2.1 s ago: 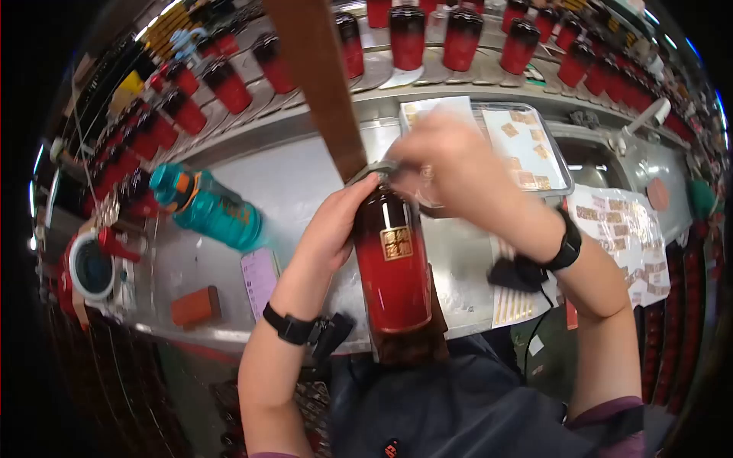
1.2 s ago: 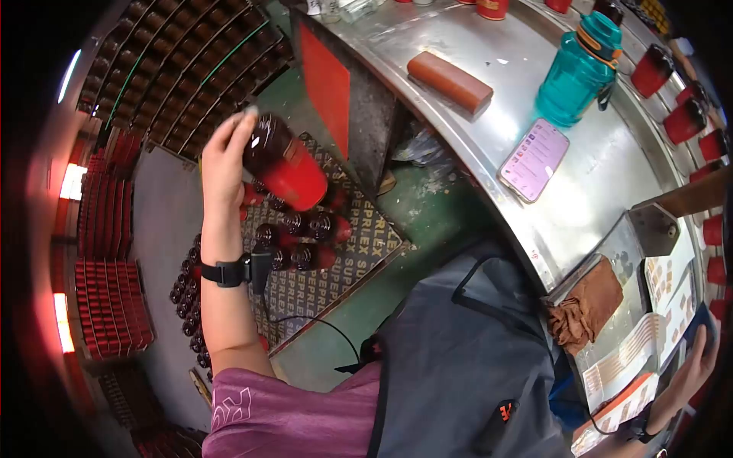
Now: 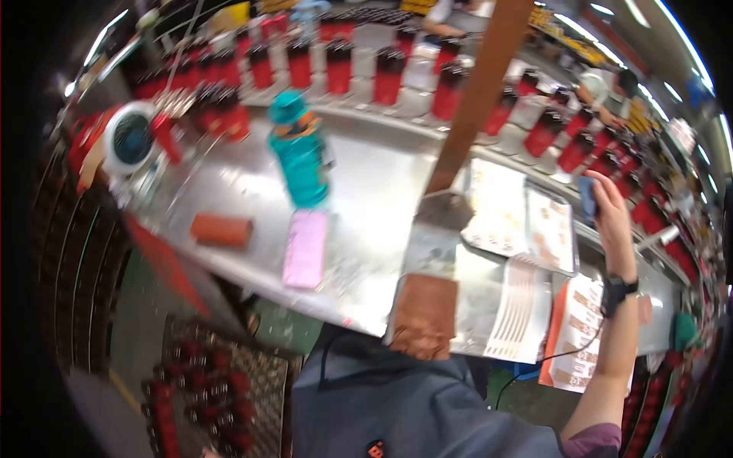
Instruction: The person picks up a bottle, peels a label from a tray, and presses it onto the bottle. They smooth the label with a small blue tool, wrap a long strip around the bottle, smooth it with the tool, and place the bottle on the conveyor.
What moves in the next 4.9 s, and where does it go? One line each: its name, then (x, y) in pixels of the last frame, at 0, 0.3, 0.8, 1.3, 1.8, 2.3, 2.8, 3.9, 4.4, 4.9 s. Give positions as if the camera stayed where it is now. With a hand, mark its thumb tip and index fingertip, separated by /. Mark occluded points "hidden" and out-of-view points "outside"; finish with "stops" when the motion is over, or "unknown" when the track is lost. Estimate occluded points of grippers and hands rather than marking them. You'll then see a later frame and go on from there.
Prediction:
red and black glass bottle: (576, 151) (576, 151) (535, 110) (586, 126) (482, 252) (447, 252) (442, 248) (431, 232) (434, 238) (436, 240)
small blue squeegee: (588, 198) (561, 164) (538, 118) (593, 184) (509, 249) (529, 232) (514, 227) (465, 271) stops
gold character label: hidden hidden hidden hidden hidden (500, 231) (498, 231) (445, 244) (442, 241) (440, 240)
left hand: (210, 439)/(202, 444) (191, 314)/(176, 301) (374, 302)/(389, 263) (418, 282)/(424, 226) (472, 279)/(444, 206) (436, 242)/(440, 233) (435, 240)/(440, 230) (430, 245)/(411, 209) (436, 259)/(409, 205) (437, 257)/(413, 204)
right hand: (595, 183)/(587, 173) (556, 133)/(550, 149) (533, 96)/(547, 93) (559, 135)/(575, 139) (471, 201)/(477, 220) (512, 210)/(512, 206) (494, 217)/(498, 212) (456, 234)/(456, 228) (452, 230)/(455, 227) (451, 229)/(455, 227)

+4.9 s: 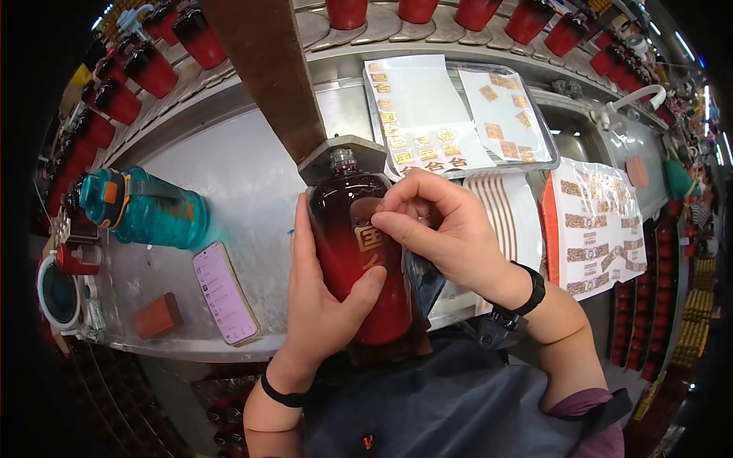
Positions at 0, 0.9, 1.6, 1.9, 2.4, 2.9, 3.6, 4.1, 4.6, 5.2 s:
small blue squeegee: (425, 283) (426, 283) (428, 275) (428, 272) (428, 270) (435, 264) (431, 268) (433, 204) (412, 209) (449, 215)
left hand: (377, 271)/(306, 196) (363, 239)/(306, 177) (351, 203)/(333, 171) (352, 199)/(333, 169) (350, 199)/(331, 169) (352, 202)/(331, 169) (348, 205)/(332, 170) (354, 207)/(336, 171) (329, 204)/(327, 169) (365, 233)/(315, 177)
right hand: (379, 225)/(384, 214) (378, 226)/(384, 205) (381, 211)/(384, 182) (380, 209)/(383, 196) (378, 206)/(384, 201) (389, 197)/(391, 168) (377, 207)/(382, 176) (435, 143)/(405, 163) (417, 192)/(413, 162) (447, 206)/(442, 182)

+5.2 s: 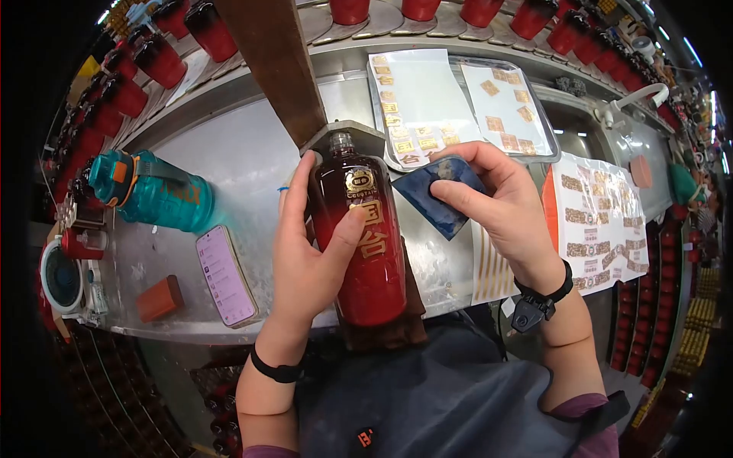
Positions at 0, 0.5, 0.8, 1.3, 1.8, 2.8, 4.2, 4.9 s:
red and black glass bottle: (360, 237) (360, 237) (362, 237) (364, 236) (373, 235) (375, 235) (370, 233) (368, 236)
small blue squeegee: (441, 196) (441, 222) (442, 220) (437, 235) (428, 249) (430, 250) (421, 265) (416, 276)
left hand: (359, 211)/(315, 159) (376, 237)/(309, 171) (371, 237)/(309, 170) (363, 237)/(307, 168) (355, 254)/(316, 189) (369, 273)/(359, 236) (383, 283)/(373, 243) (398, 295)/(380, 246)
right hand: (438, 186)/(435, 164) (446, 210)/(435, 186) (445, 209)/(435, 186) (439, 225)/(429, 202) (430, 242)/(421, 223) (431, 242)/(426, 222) (419, 254)/(411, 234) (413, 264)/(410, 241)

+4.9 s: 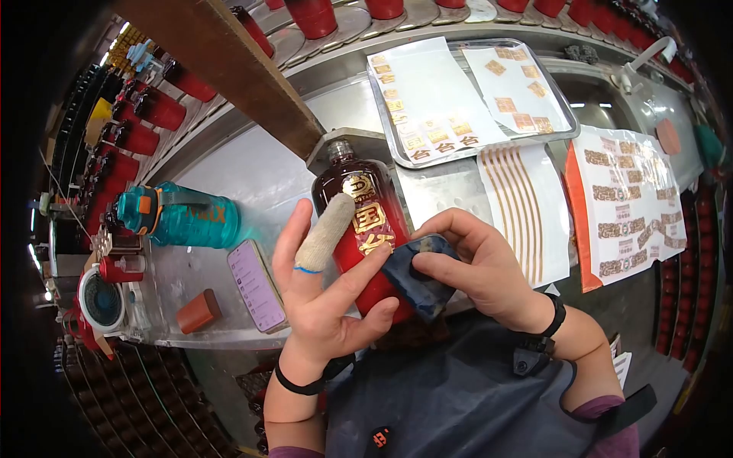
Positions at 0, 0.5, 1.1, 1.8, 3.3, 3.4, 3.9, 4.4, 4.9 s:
small blue squeegee: (421, 275) (449, 253) (434, 272) (433, 271) (432, 269) (432, 268) (432, 269) (432, 269) (439, 255)
left hand: (399, 296)/(380, 248) (347, 261)/(313, 212) (363, 236)/(310, 189) (368, 238)/(310, 188) (362, 239)/(309, 185) (358, 239)/(309, 185) unknown
right hand: (416, 263)/(414, 239) (444, 226)/(434, 218) (390, 250)/(410, 228) (390, 249)/(409, 225) (389, 246)/(408, 223) (389, 245)/(408, 224) (385, 241)/(409, 227) (388, 244)/(409, 224) (393, 217)/(413, 210)

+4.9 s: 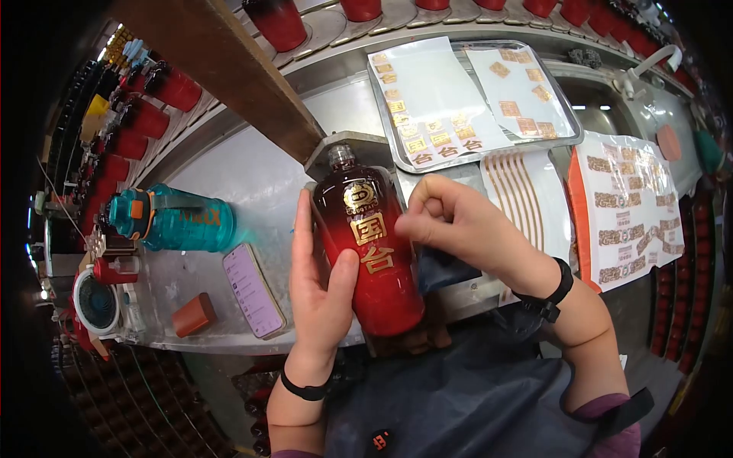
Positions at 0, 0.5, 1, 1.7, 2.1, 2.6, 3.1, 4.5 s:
small blue squeegee: (443, 267) (421, 191) (403, 244) (395, 240) (435, 238) (445, 234) (438, 235) (430, 240)
left hand: (353, 250)/(304, 192) (361, 243)/(308, 185) (391, 296)/(304, 203) (408, 330)/(313, 236) (407, 343)/(319, 240) (412, 334)/(361, 251) (416, 334)/(364, 250) (424, 316)/(376, 246)
right hand: (397, 227)/(418, 219) (412, 202)/(403, 162) (432, 255)/(408, 239) (426, 255)/(408, 242) (448, 244)/(437, 227) (441, 239)/(438, 213) (437, 241)/(431, 222) (428, 235)/(416, 222)

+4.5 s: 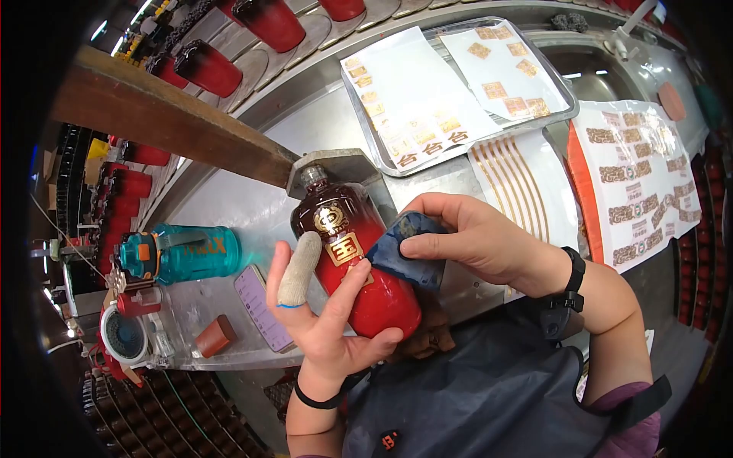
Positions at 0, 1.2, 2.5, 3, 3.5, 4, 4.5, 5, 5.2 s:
small blue squeegee: (410, 251) (404, 250) (410, 249) (419, 224) (393, 210) (370, 246) (377, 267) (373, 258) (377, 265)
left hand: (407, 330)/(355, 264) (412, 329)/(363, 260) (406, 331)/(358, 261) (409, 327)/(363, 264) (362, 320)/(310, 256) (395, 352)/(295, 244) (396, 346)/(294, 244) stops
right hand: (405, 248)/(395, 233) (403, 248)/(394, 231) (406, 243)/(397, 227) (409, 224)/(405, 203) (391, 227)/(379, 201) (412, 276)/(373, 265) (417, 285)/(380, 271) stops

